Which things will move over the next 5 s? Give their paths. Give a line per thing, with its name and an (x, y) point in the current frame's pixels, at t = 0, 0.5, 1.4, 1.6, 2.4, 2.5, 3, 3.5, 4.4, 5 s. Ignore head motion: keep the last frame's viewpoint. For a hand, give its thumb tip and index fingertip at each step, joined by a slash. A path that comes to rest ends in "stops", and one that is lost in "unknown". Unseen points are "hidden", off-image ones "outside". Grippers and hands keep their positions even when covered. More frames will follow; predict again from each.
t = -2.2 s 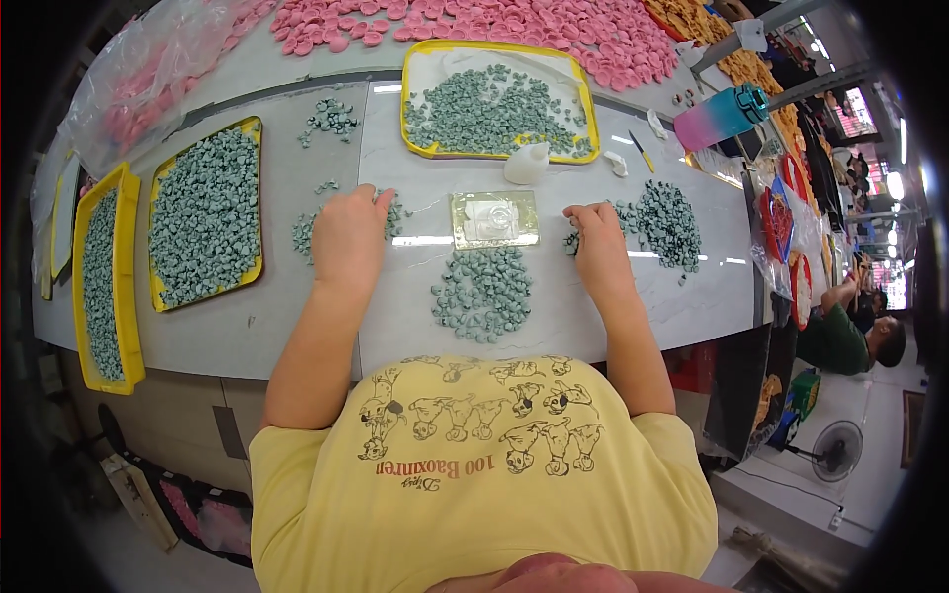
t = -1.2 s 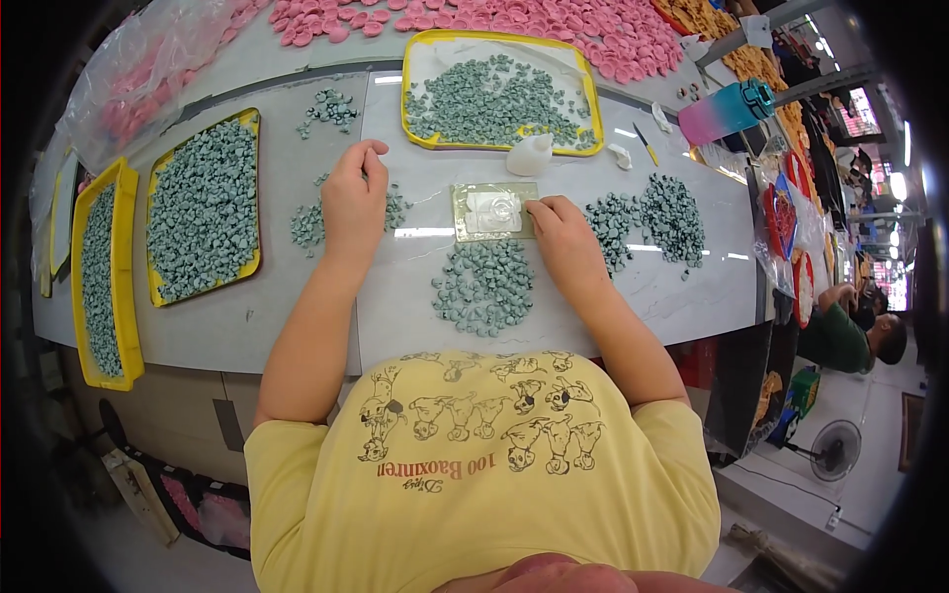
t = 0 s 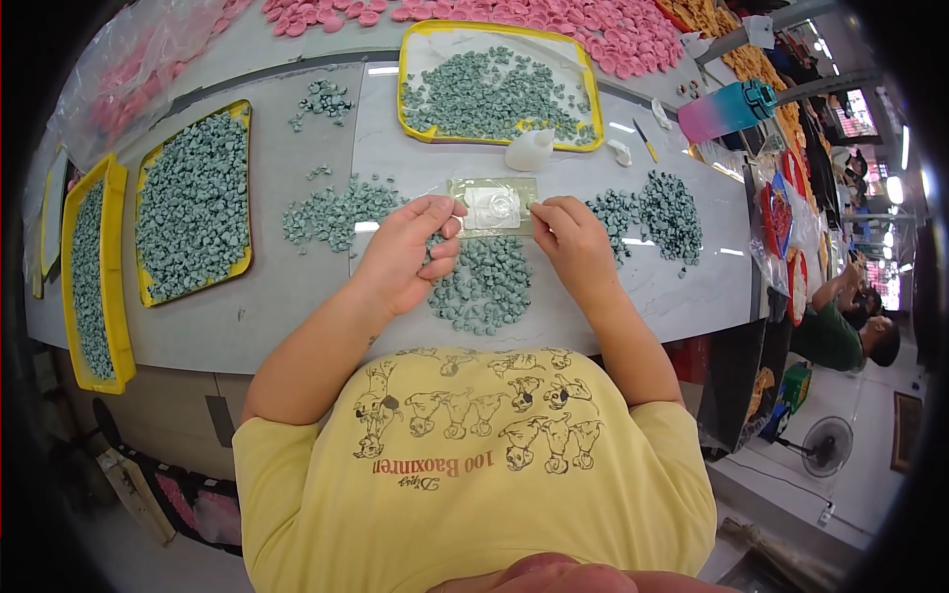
small green and black plastic piece: hidden (498, 205) (501, 205) (494, 209) (426, 229) (424, 230) (458, 226) (481, 236) (526, 243) (573, 223)
left hand: (448, 206)/(461, 213) (426, 201)/(443, 207) (443, 204)/(450, 213) (438, 200)/(445, 224) (415, 206)/(420, 241) (415, 207)/(420, 241) (438, 216)/(450, 245) (467, 236)/(471, 254) (518, 250)/(519, 264) (543, 248)/(545, 266)
right hand: (538, 222)/(539, 208) (516, 228)/(504, 207) (512, 209)/(510, 212) (502, 218)/(503, 214) (441, 252)/(435, 235) (439, 254)/(433, 237) (461, 241)/(467, 233) (488, 247)/(492, 238) (540, 256)/(535, 236) (574, 243)/(577, 225)

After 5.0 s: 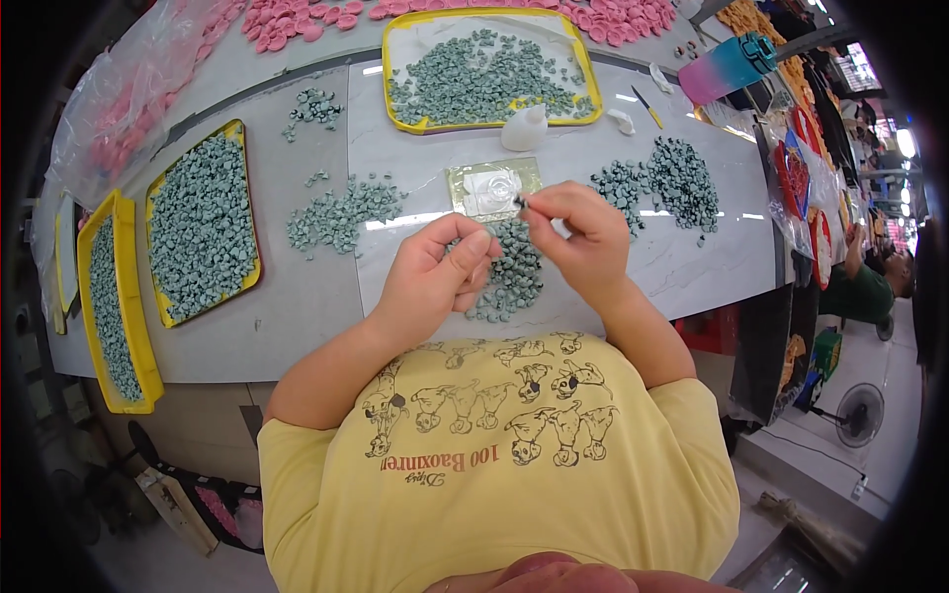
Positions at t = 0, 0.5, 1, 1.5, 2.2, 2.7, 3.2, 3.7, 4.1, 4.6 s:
small green and black plastic piece: (520, 202) (488, 190) (484, 187) (476, 215) (481, 242) (486, 245) (471, 246) (485, 244) (492, 246) hidden
left hand: (480, 235)/(489, 254) (458, 234)/(465, 246) (449, 235)/(460, 249) (452, 239)/(462, 251) (460, 242)/(472, 258) (469, 249)/(474, 267) (459, 246)/(462, 261) (471, 247)/(473, 263) (479, 248)/(480, 264) (517, 269)/(514, 281)
right hand: (526, 223)/(523, 203) (512, 216)/(498, 192) (491, 207)/(495, 190) (485, 227)/(487, 221) (492, 251)/(493, 240) (499, 254)/(494, 240) (482, 251)/(480, 241) (496, 248)/(494, 235) (504, 250)/(502, 240) (560, 250)/(551, 237)

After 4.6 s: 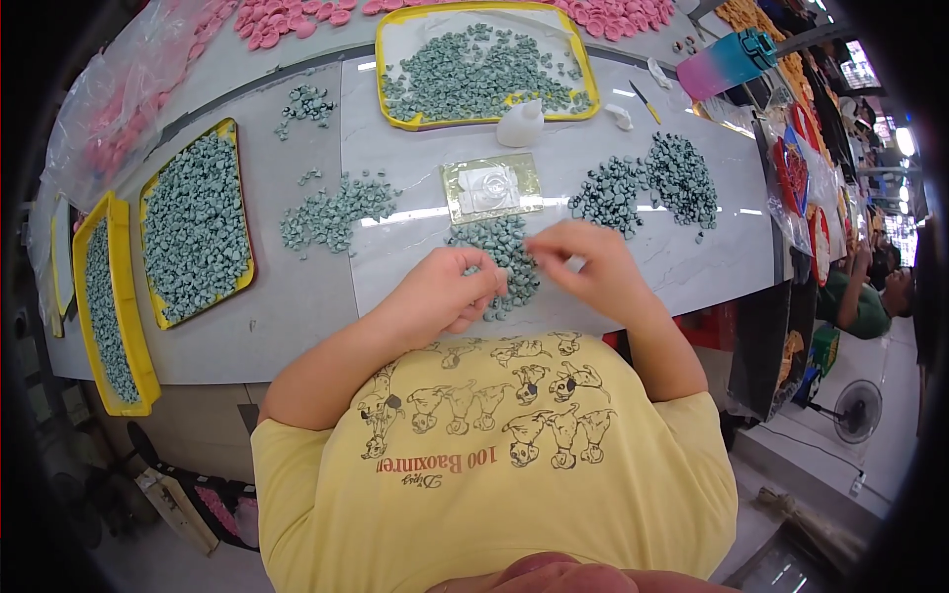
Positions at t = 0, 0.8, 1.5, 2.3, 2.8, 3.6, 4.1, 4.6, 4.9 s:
handful of small green plastic pieces: hidden hidden hidden (430, 277) (403, 283) (396, 281) hidden hidden hidden
small green and black plastic piece: hidden (536, 213) (521, 242) (475, 189) (455, 199) (418, 242) (425, 247) (440, 244) (446, 254)
left hand: (501, 277)/(497, 290) (495, 236)/(510, 249) (508, 244)/(522, 258) (447, 239)/(452, 258) (417, 232)/(420, 251) (403, 229)/(417, 257) (407, 237)/(415, 257) (422, 249)/(429, 261) (431, 257)/(430, 268)
right hand: (547, 256)/(538, 242) (552, 227)/(542, 207) (535, 251)/(528, 234) (502, 217)/(483, 192) (467, 216)/(466, 198) (438, 255)/(427, 242) (441, 260)/(433, 244) (457, 251)/(452, 239) (460, 262)/(456, 254)

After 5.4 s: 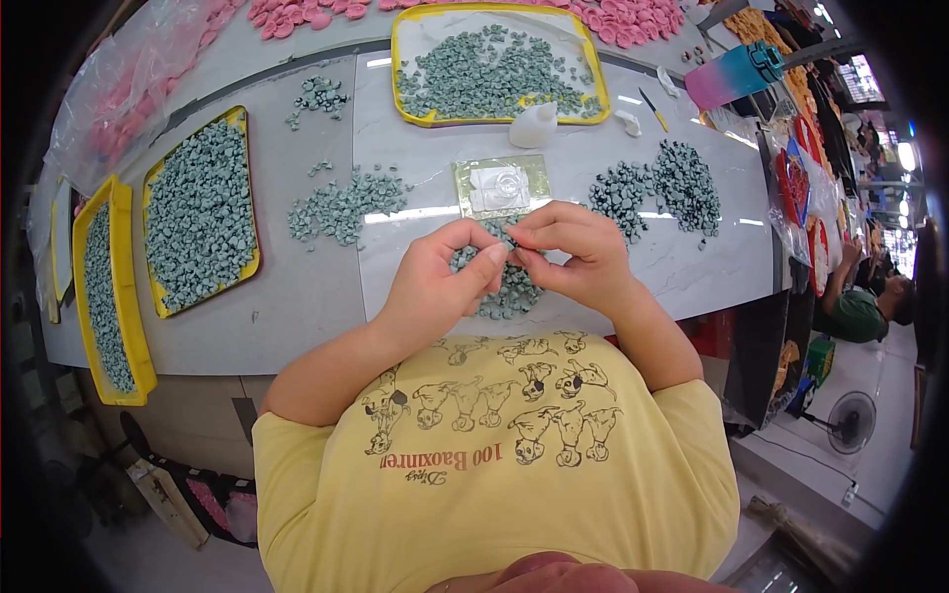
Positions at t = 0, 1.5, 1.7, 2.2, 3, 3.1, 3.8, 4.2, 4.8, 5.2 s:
small green and black plastic piece: (510, 243) (527, 248) (530, 243) (534, 248) (568, 271) (571, 270) (573, 236) (546, 220) (485, 229) (478, 232)
left hand: (500, 249)/(495, 261) (516, 249)/(516, 261) (518, 247)/(520, 259) (527, 261)/(521, 250) (562, 283)/(559, 276) (564, 283)/(561, 276) (565, 251)/(560, 246) (533, 229)/(538, 241) (467, 232)/(471, 246) (463, 234)/(460, 248)
right hand: (522, 255)/(513, 234) (536, 258)/(535, 241) (543, 253)/(531, 229) (547, 261)/(541, 234) (583, 285)/(575, 262) (586, 284)/(579, 261) (587, 245)/(584, 218) (560, 233)/(550, 203) (498, 240)/(484, 211) (492, 243)/(477, 215)

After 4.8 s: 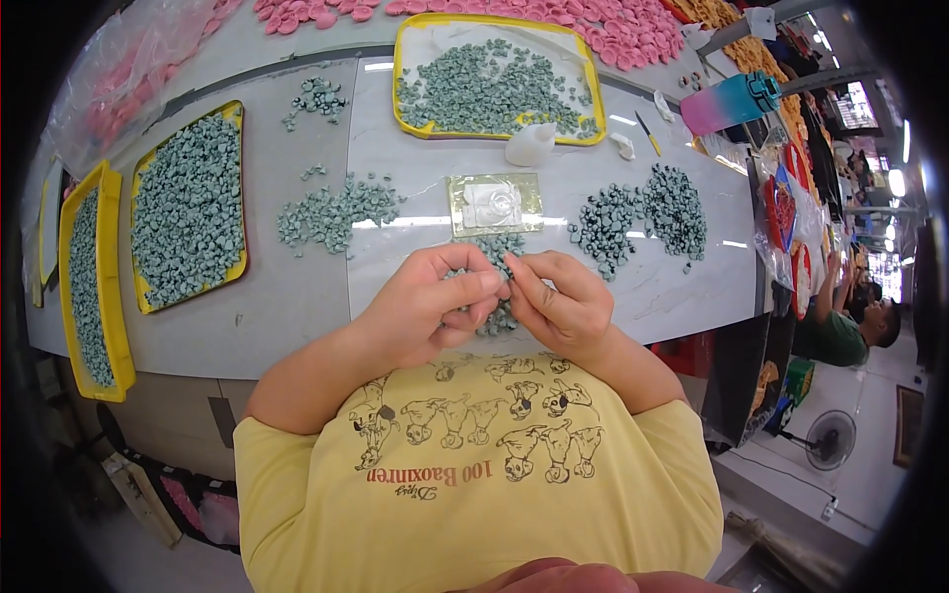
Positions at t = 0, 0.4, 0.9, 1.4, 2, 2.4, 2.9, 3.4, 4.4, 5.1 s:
handful of small green plastic pieces: hidden hidden hidden hidden hidden hidden (466, 279) (464, 277) (446, 282) (398, 283)
small green and black plastic piece: (507, 273) (498, 274) (497, 272) (514, 276) (517, 288) (534, 287) hidden hidden hidden hidden
small green and black plastic piece: hidden hidden hidden hidden hidden hidden hidden (579, 220) (521, 216) (470, 206)
left hand: (491, 276)/(493, 289) (485, 277)/(480, 289) (486, 277)/(486, 291) (507, 292)/(502, 296) (508, 300)/(505, 304) (520, 291)/(524, 307) (480, 236)/(492, 236) (479, 221)/(496, 231) (456, 231)/(465, 239) (408, 218)/(414, 244)
right hand: (516, 282)/(509, 256) (508, 283)/(500, 258) (508, 281)/(499, 258) (523, 285)/(518, 262) (525, 297)/(520, 275) (542, 296)/(538, 277) (580, 251)/(569, 232) (586, 227)/(583, 217) (539, 234)/(534, 218) (483, 228)/(480, 208)

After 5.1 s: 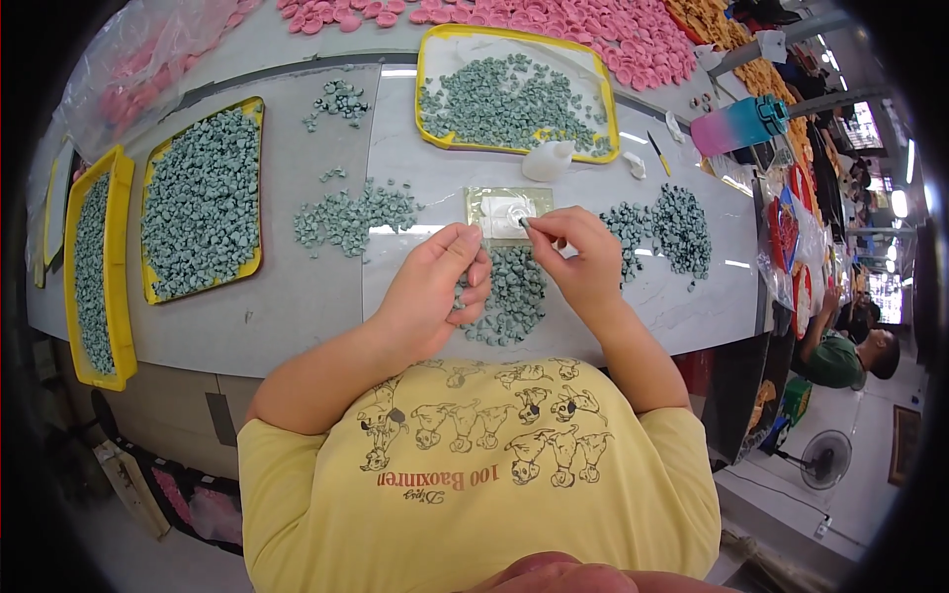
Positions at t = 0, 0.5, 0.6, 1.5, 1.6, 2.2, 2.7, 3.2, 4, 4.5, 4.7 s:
small white glue bottle: (546, 163) (546, 163) (546, 163) (546, 163) (546, 163) (546, 163) (546, 163) (546, 163) (616, 185) (618, 221) (619, 224)
handful of small green plastic pieces: (461, 289) (469, 298) (475, 294) (457, 301) hidden hidden hidden (424, 268) (518, 291) stops
small green and black plastic piece: (523, 222) (531, 243) (530, 249) (486, 273) (482, 276) (458, 276) (460, 269) hidden hidden hidden hidden
left hand: (474, 230)/(477, 254) (487, 237)/(482, 272) (492, 238)/(486, 275) (475, 247)/(464, 290) (474, 251)/(464, 293) (448, 264)/(449, 291) (447, 257)/(447, 288) (422, 226)/(434, 245) (520, 250)/(539, 256) (535, 258)/(548, 253) (530, 260)/(543, 251)
right hand: (533, 243)/(533, 225) (545, 246)/(543, 249) (540, 254)/(541, 253) (495, 283)/(496, 273) (491, 285)/(493, 276) (458, 289)/(462, 283) (461, 279)/(469, 275) (492, 288)/(482, 277) (597, 197)/(611, 166) (634, 226)/(624, 203) (636, 225)/(622, 207)

